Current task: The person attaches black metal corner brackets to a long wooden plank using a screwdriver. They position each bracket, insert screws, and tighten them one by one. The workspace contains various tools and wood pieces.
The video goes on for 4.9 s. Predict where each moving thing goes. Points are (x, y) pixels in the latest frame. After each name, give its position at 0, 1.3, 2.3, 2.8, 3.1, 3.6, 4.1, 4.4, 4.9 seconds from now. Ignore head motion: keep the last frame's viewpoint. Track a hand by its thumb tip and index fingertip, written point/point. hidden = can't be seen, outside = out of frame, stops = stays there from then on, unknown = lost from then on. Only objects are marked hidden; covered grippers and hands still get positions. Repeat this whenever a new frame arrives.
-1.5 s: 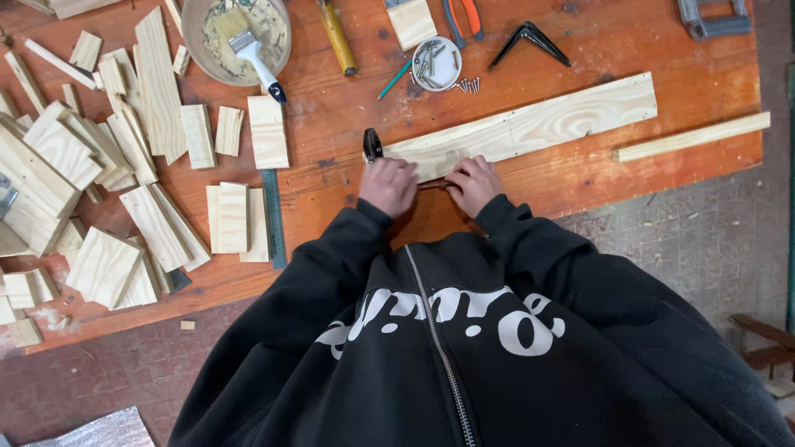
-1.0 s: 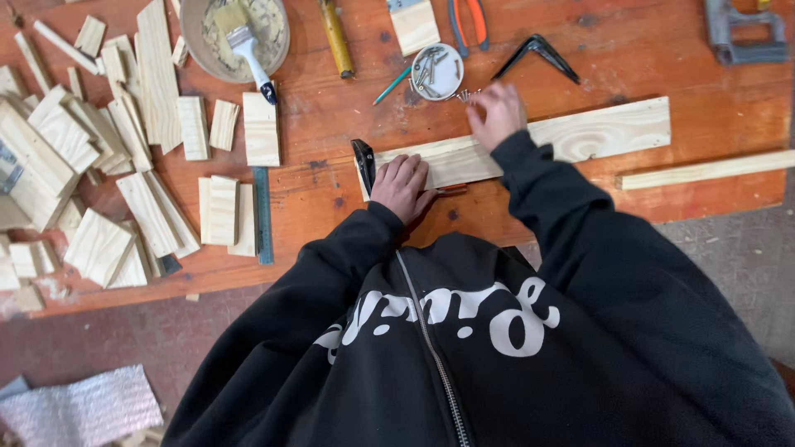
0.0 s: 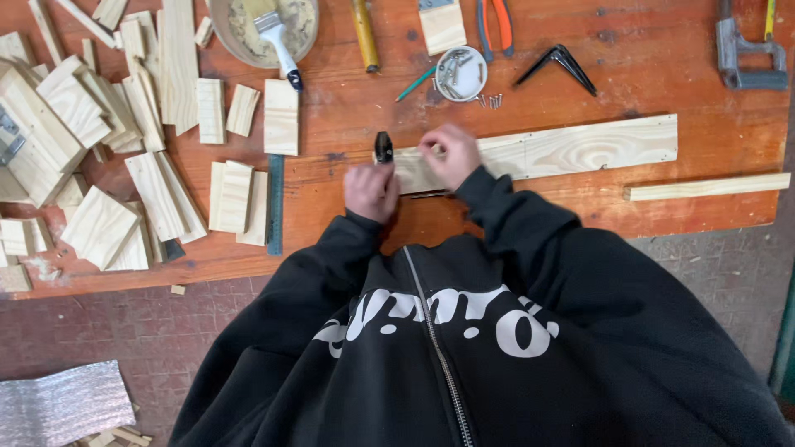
small orange-handled screwdriver: (429, 195) (429, 195) (450, 188) (458, 192) (455, 173) (423, 148) stops
small silver screw: (435, 149) (374, 158) (384, 155) (382, 154) (380, 153) (374, 155) stops
left hand: (394, 176)/(395, 164) (389, 175)/(371, 156) (380, 158)/(378, 156) stops
right hand: (420, 147)/(422, 144) (380, 157)/(378, 155) (462, 195)/(463, 187) (469, 202)/(468, 192) (434, 178)/(434, 171) (405, 158)/(404, 146) (401, 153)/(401, 143) (400, 152)/(400, 142) (390, 148)/(396, 143)

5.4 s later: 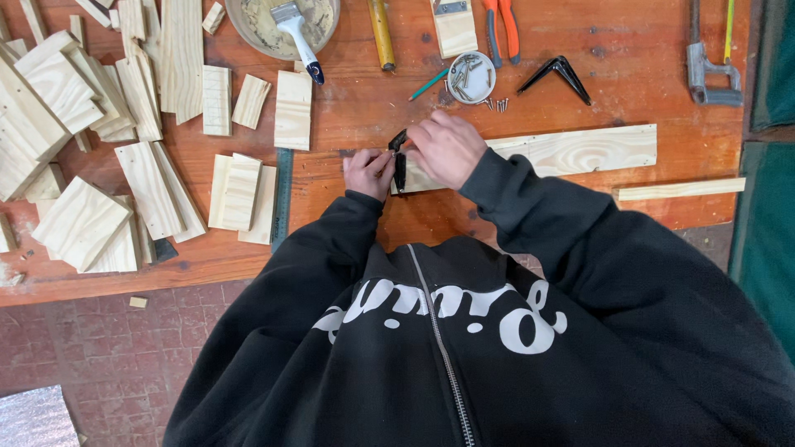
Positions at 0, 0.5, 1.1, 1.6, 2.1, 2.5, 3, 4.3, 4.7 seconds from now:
right hand: (410, 153)/(410, 134) (410, 147)/(402, 132) (413, 153)/(413, 128) (399, 150)/(413, 149) (397, 153)/(408, 147) (406, 160)/(407, 154) (411, 149)/(426, 152) (395, 154)/(414, 150) (414, 158)/(419, 155)

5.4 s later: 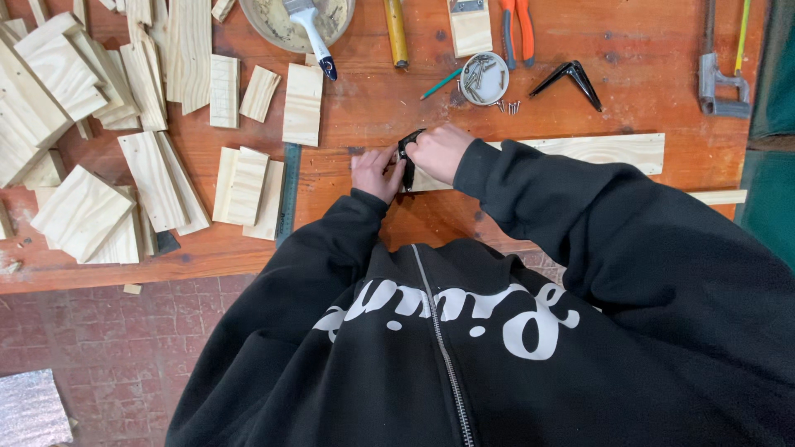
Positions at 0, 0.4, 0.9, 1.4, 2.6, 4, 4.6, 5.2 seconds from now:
long wooden plank: (538, 151) (538, 151) (538, 151) (538, 151) (567, 150) (517, 162) (511, 159) (511, 159)
black metal corner bracket: (407, 161) (408, 166) (408, 162) (407, 171) (416, 142) (392, 150) stops
small orange-handled screwdriver: hidden hidden hidden hidden (489, 190) (529, 192) stops
left hand: (403, 160)/(398, 146) (404, 159)/(400, 145) (404, 159)/(399, 146) (403, 160)/(398, 147) (483, 172)/(483, 157) (522, 180)/(521, 158) (533, 172)/(523, 156) (522, 171)/(521, 157)
right hand: (420, 155)/(421, 151) (412, 148)/(418, 145) (423, 147)/(429, 145) (412, 154)/(413, 142) (509, 191)/(509, 186) (597, 134)/(604, 127) (596, 119)/(602, 118) (615, 110)/(616, 111)

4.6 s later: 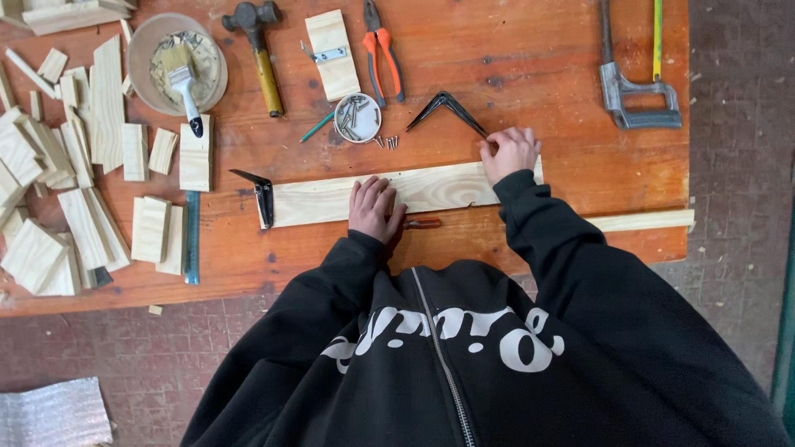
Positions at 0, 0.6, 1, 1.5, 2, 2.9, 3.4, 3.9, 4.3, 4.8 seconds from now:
black metal corner bracket: (445, 102) (445, 102) (410, 153) (393, 174) (398, 179) (394, 179) stops
right hand: (482, 145)/(489, 143) (480, 137)/(483, 138) (435, 140)/(434, 138) (392, 153)/(398, 142) (408, 167)/(407, 165) (406, 166)/(402, 163) (408, 165)/(403, 162) (409, 165)/(403, 161) (408, 164)/(404, 161) (412, 160)/(405, 155)

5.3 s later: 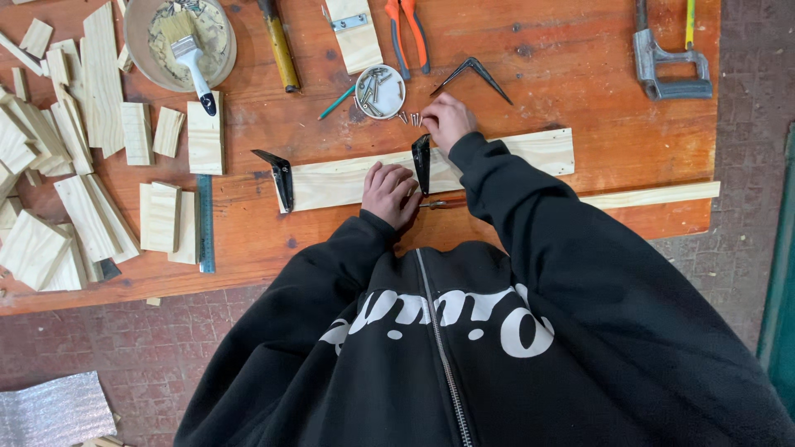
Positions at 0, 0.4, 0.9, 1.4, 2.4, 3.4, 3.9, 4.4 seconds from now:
small orange-handled screwdriver: (443, 204) (443, 204) (443, 204) hidden hidden (470, 203) (450, 197) (443, 196)
small silver screw: (420, 118) (444, 135) (428, 194) stops
right hand: (424, 120)/(422, 116) (449, 137)/(451, 134) (433, 194)/(431, 191) (431, 195)/(426, 193) (429, 194)/(428, 190) (466, 208)/(466, 191) (451, 198)/(449, 185) (446, 197)/(443, 187)

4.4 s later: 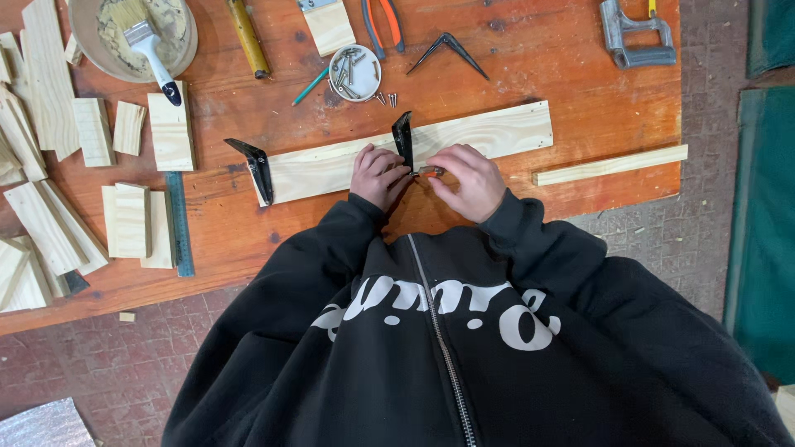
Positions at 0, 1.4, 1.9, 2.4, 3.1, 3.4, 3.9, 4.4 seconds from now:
small orange-handled screwdriver: (430, 171) (416, 176) (421, 174) (417, 178) stops
right hand: (430, 175)/(427, 164) (416, 179)/(414, 171) (419, 179)/(416, 164) (422, 187)/(420, 176) (423, 183)/(418, 173) (417, 186)/(423, 179) (426, 185)/(424, 177) (416, 183)/(437, 180)

